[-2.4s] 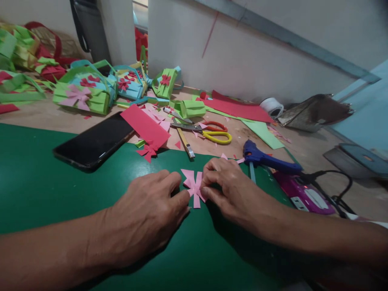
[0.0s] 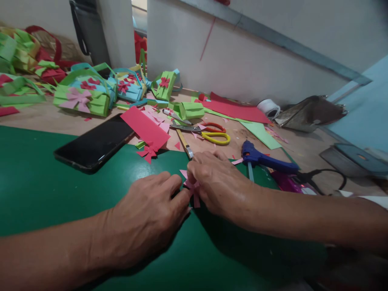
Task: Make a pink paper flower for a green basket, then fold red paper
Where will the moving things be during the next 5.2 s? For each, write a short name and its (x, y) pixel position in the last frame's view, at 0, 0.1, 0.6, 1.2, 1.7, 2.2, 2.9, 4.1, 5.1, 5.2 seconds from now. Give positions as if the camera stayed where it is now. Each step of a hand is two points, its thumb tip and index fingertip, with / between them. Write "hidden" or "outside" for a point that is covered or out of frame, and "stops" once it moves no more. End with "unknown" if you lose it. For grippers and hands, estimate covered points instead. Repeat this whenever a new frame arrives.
pink paper flower: (193, 188) (192, 188) (194, 187) (190, 187) (196, 177) (206, 162) (214, 172) (219, 167) (223, 177) (223, 178)
left hand: (186, 203)/(187, 204) (187, 203)/(188, 203) (183, 196)/(180, 205) (175, 167)/(177, 166) (205, 177)/(206, 173) (215, 152)/(212, 162) (224, 172)/(222, 174) (228, 168)/(220, 168) (229, 177)/(228, 182) (228, 178)/(228, 182)
right hand: (200, 185)/(194, 186) (199, 185)/(193, 187) (213, 158)/(206, 159) (201, 175)/(204, 179) (210, 160)/(196, 164) (254, 123)/(234, 117) (225, 165)/(227, 171) (223, 162)/(217, 161) (230, 163)/(226, 167) (230, 162)/(228, 168)

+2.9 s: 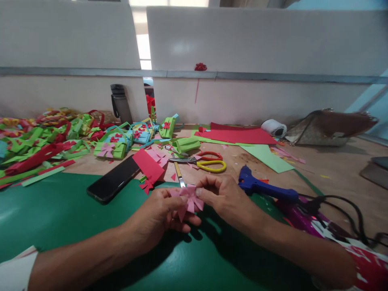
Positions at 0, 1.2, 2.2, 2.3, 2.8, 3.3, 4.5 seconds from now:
right hand: (198, 193)/(198, 198) (191, 191)/(186, 189) (197, 191)/(193, 195) (197, 190)/(193, 196) (198, 194)/(190, 196) (195, 197)/(190, 201) (205, 196)/(190, 201)

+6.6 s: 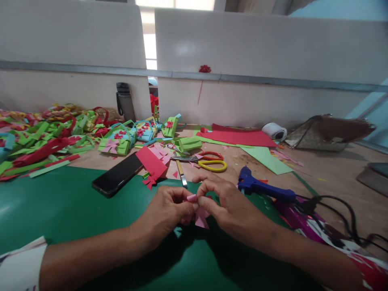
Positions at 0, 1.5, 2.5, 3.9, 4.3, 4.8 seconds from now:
pink paper flower: (198, 207) (195, 197) (196, 204) (196, 203) (196, 204) (196, 195)
left hand: (200, 209)/(197, 212) (202, 193)/(194, 197) (205, 196)/(195, 203) (202, 194)/(196, 201) (204, 194)/(195, 199) (188, 182)/(189, 189)
right hand: (199, 197)/(198, 206) (194, 193)/(198, 199) (201, 203)/(204, 213) (199, 197)/(200, 208) (200, 197)/(202, 207) (203, 189)/(209, 198)

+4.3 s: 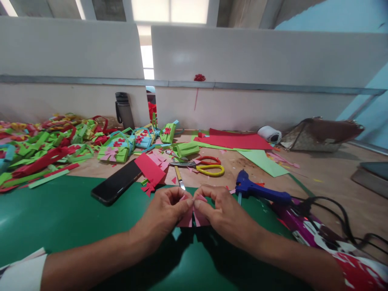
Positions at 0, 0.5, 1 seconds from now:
pink paper flower: (193, 209) (193, 200) (194, 213)
left hand: (200, 198)/(192, 205) (185, 188)/(186, 195) (194, 194)/(188, 205)
right hand: (197, 202)/(199, 212) (200, 194)/(206, 203) (195, 197)/(181, 191)

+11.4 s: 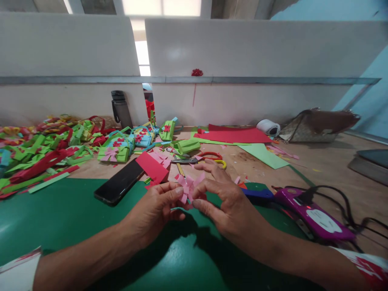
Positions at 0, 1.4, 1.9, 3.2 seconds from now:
left hand: (186, 190)/(183, 191) (191, 191)/(189, 191) (191, 192)/(191, 192) (197, 195)/(197, 199)
right hand: (194, 197)/(194, 202) (203, 196)/(205, 205) (203, 194)/(204, 206) (200, 195)/(203, 206)

